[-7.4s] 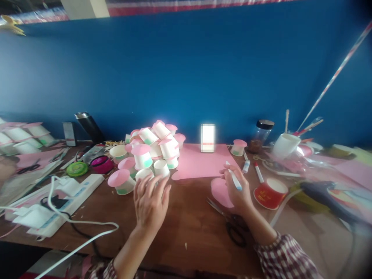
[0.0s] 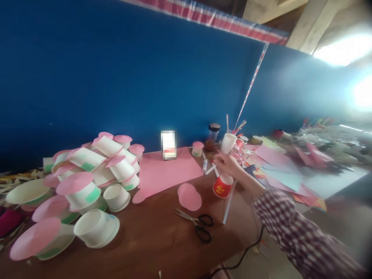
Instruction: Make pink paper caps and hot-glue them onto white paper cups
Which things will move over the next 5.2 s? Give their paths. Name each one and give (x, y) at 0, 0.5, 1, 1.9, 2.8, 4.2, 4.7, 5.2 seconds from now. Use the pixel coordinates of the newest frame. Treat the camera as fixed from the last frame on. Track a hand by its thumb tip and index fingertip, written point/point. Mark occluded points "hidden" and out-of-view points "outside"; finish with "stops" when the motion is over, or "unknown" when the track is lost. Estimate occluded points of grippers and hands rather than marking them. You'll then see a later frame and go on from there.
black-handled scissors: (196, 221) (196, 221) (196, 221) (203, 225) (209, 231) (185, 208) stops
pink paper circle: (189, 196) (189, 196) (189, 196) (189, 197) (179, 191) (171, 184) stops
right hand: (215, 160)/(213, 159) (198, 201)/(193, 194) (198, 211)/(195, 206) (215, 233)/(209, 225) (212, 245)/(202, 227) (179, 214)/(178, 208) stops

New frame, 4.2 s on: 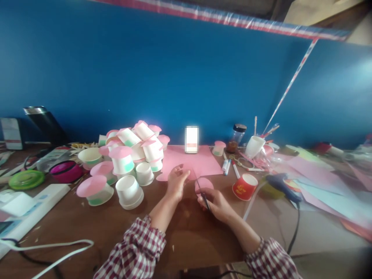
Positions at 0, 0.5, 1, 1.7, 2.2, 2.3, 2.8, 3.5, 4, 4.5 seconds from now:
black-handled scissors: (203, 195) (203, 195) (203, 195) (204, 195) (212, 184) (212, 178) (206, 171) stops
left hand: (189, 169)/(183, 164) (190, 170)/(183, 164) (190, 170)/(183, 165) (190, 170)/(184, 165) (184, 166)/(178, 164) (185, 167)/(179, 164) (191, 170)/(185, 166) (195, 174)/(190, 167) (198, 174)/(192, 171) (196, 175)/(188, 168)
right hand: (198, 198)/(196, 194) (197, 198)/(196, 195) (197, 198)/(196, 195) (198, 196)/(196, 196) (207, 190)/(217, 192) (209, 183)/(216, 185) (209, 174)/(209, 173) (202, 172)/(201, 174) stops

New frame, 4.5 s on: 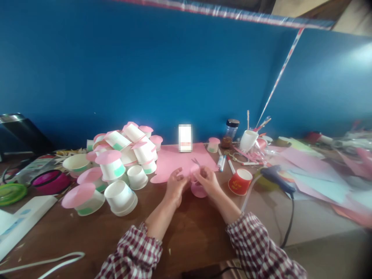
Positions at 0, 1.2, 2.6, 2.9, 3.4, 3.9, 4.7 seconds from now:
pink paper circle: (191, 173) (186, 177) (182, 200) stops
white glue stick: (220, 161) (220, 161) (220, 161) (212, 160) (195, 156) (178, 182) (183, 195)
translucent glue stick cap: hidden hidden hidden hidden (195, 150) (181, 174) (188, 182)
left hand: (190, 175)/(182, 168) (183, 176)/(178, 170) (179, 188)/(180, 184) (180, 190)/(182, 183) (178, 184)/(181, 177) (181, 185)/(184, 184) (183, 185)/(189, 195)
right hand: (193, 172)/(197, 171) (192, 176)/(194, 172) (218, 150)/(219, 151) (207, 149)/(208, 146) (198, 160)/(201, 158) (189, 186)/(187, 185) (187, 175)/(182, 181)

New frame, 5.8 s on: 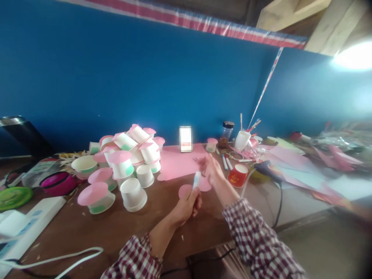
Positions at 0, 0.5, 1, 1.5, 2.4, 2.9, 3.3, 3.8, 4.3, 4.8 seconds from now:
white glue stick: (196, 182) (194, 180) (195, 180) (197, 179) (195, 188) (192, 192) stops
left hand: (198, 186)/(198, 198) (197, 185)/(199, 187) (199, 187)/(200, 192) (199, 187)/(198, 194) (184, 193)/(185, 196) stops
right hand: (206, 152)/(202, 160) (207, 163)/(205, 162) unknown

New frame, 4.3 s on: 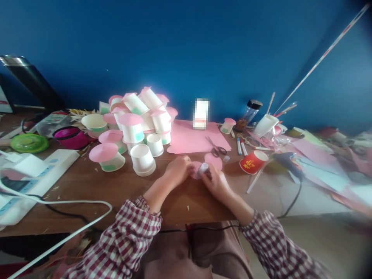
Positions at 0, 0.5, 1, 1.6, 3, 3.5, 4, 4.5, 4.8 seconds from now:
white glue stick: (203, 168) (201, 169) (200, 168) (203, 166) (215, 163) (214, 165) (208, 165) (202, 167) (200, 170)
right hand: (202, 173)/(201, 169) (202, 173)/(200, 168) (201, 173)/(200, 165) (202, 171)/(203, 164) (218, 159)/(221, 158) (217, 160)/(220, 160) (210, 166)/(213, 159) (201, 172)/(203, 163) (200, 174)/(199, 166)

